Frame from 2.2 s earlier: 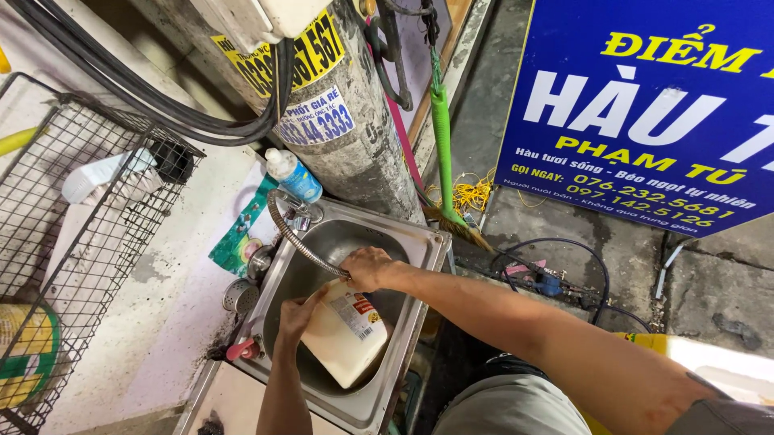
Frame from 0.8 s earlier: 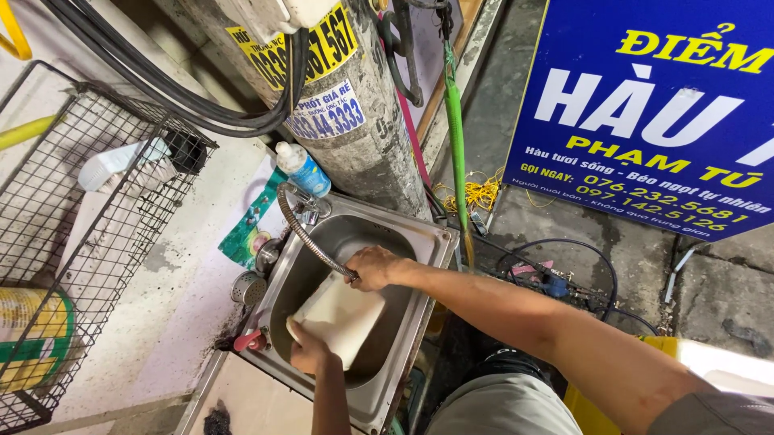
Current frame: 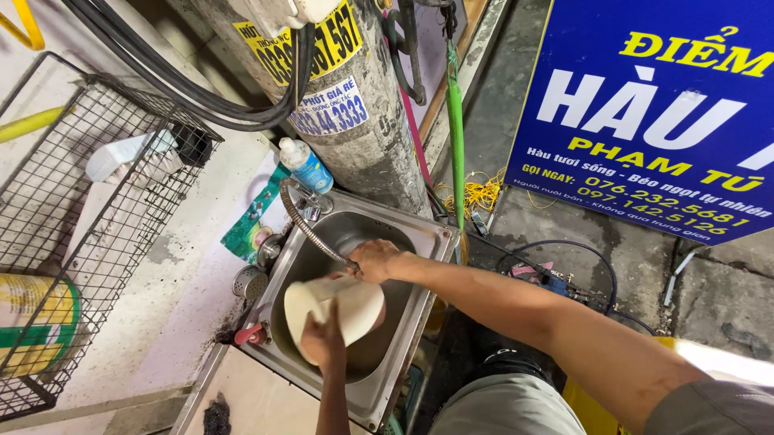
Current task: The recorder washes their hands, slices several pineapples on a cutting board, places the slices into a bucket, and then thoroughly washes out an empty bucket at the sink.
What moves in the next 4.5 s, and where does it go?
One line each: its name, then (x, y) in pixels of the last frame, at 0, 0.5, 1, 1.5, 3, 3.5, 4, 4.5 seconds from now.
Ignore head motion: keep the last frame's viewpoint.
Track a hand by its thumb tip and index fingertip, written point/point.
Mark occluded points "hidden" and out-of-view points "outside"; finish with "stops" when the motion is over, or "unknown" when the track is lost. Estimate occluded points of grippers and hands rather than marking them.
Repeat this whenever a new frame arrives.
white plastic bucket: (335, 312) (330, 305) (338, 302) (335, 297) (340, 293) stops
flexible metal faucet hose: (305, 230) (295, 240) (294, 241) (291, 241) (286, 237) stops
left hand: (332, 302)/(322, 311) (370, 324)/(362, 322) (380, 325)/(372, 316) (383, 325)/(372, 306) (357, 336)/(353, 316) (354, 337)/(343, 326) (363, 332)/(337, 330) (359, 333)/(344, 328)
right hand: (357, 275)/(353, 271) (332, 300)/(332, 293) (332, 294)/(327, 291) (332, 305)/(329, 297) (320, 301)/(319, 297) (318, 300)/(317, 297) (325, 297)/(324, 289) (318, 283)/(323, 279)

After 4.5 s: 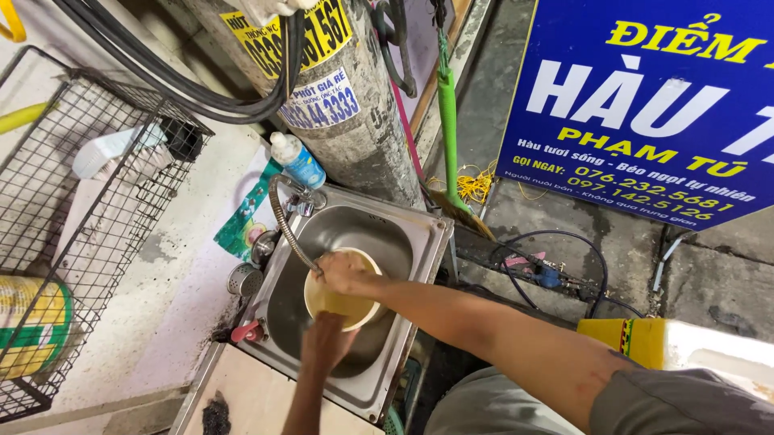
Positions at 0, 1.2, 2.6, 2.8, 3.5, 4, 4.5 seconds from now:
left hand: (358, 325)/(343, 321) (373, 316)/(354, 310) (370, 315)/(361, 328) (368, 312)/(364, 323) (331, 291)/(339, 282) (338, 295)/(344, 285) (350, 271)/(361, 265)
right hand: (316, 277)/(320, 273) (325, 289)/(320, 280) (328, 287)/(328, 277) (325, 286)/(325, 276) (329, 295)/(331, 275) (347, 278)/(340, 283) (333, 301)/(338, 292)

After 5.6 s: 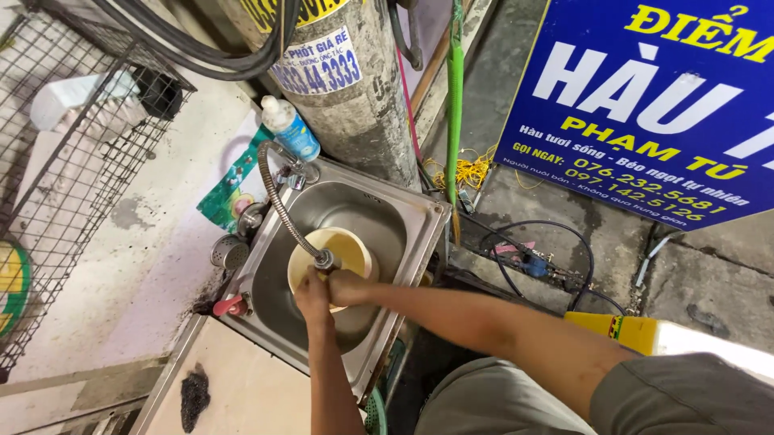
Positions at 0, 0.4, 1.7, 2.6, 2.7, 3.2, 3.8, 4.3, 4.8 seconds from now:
white plastic bucket: (333, 267) (333, 267) (333, 267) (333, 267) (333, 267) (333, 267) (326, 279) stops
flexible metal faucet hose: (279, 208) (279, 208) (279, 208) (279, 208) (279, 208) (275, 224) (282, 225) (280, 219) (285, 216)
left hand: (311, 269)/(321, 270) (380, 276)/(376, 280) (407, 279)/(397, 286) (313, 281)/(325, 271) (320, 275)/(330, 266) (323, 272)/(325, 272) (291, 280)/(297, 273) (317, 279)/(315, 270) (360, 299)/(342, 308)
right hand: (323, 282)/(325, 282) (317, 299)/(320, 298) (344, 309)/(351, 306) (342, 286)/(352, 278) (333, 287)/(332, 257) (312, 286)/(308, 280) (328, 273)/(324, 268) (322, 273)/(317, 266) (336, 262)/(332, 258)

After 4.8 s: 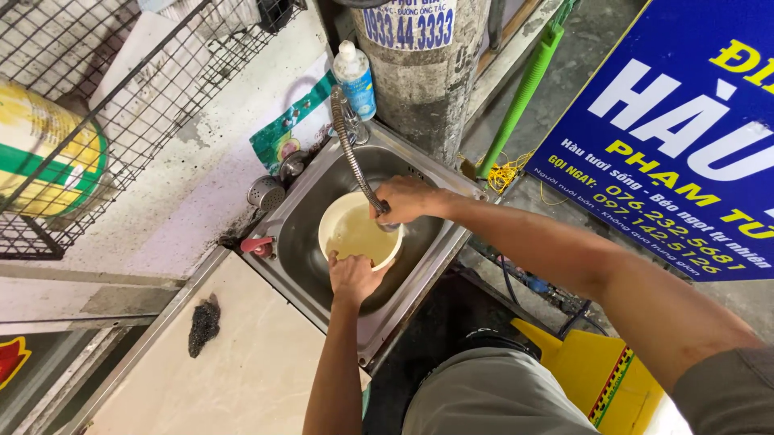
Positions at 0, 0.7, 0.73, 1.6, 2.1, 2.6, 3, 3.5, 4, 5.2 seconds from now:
white plastic bucket: (360, 234) (359, 234) (358, 235) (352, 237) (335, 240) (362, 245) (367, 249) (356, 247) (334, 237) (271, 269)
flexible metal faucet hose: (351, 160) (346, 165) (343, 165) (360, 152) (351, 153) (347, 153) (350, 154) (360, 147) (369, 147) (370, 157)
left hand: (391, 263)/(369, 268) (405, 253)/(378, 249) (405, 253)/(379, 256) (396, 254)/(385, 257) (369, 241)/(355, 253) (353, 233)/(347, 245) (335, 245)/(344, 260) (307, 259)/(330, 262) (286, 275)/(308, 262) (276, 303)/(293, 276)
right hand: (380, 219)/(376, 215) (367, 234)/(360, 228) (361, 236)/(354, 231) (392, 214)/(387, 210) (380, 210)/(374, 207) (374, 204)/(368, 201) (377, 201)/(370, 201) (390, 200)/(384, 198) (405, 200)/(397, 196) (352, 152)/(342, 137)

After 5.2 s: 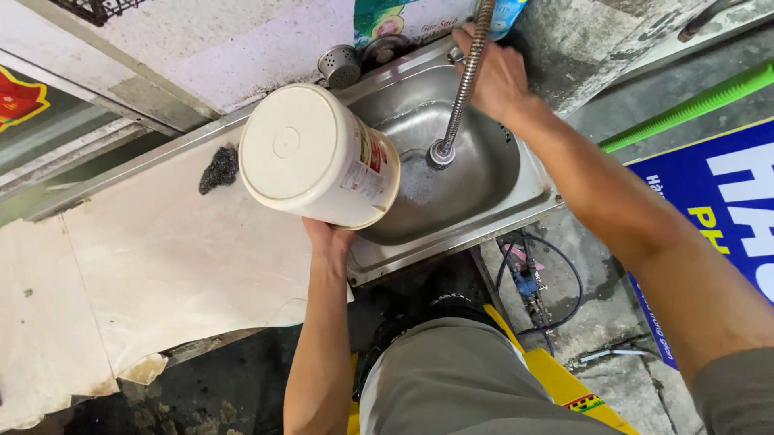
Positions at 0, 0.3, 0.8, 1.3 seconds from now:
white plastic bucket: (319, 158) (326, 158) (311, 166) (310, 172)
blue scrubbing cloth: (416, 185) (416, 185) (409, 171) (410, 181)
right hand: (459, 69)/(459, 45) (435, 168)/(440, 163) (418, 162)/(421, 160) (411, 185)/(423, 164)

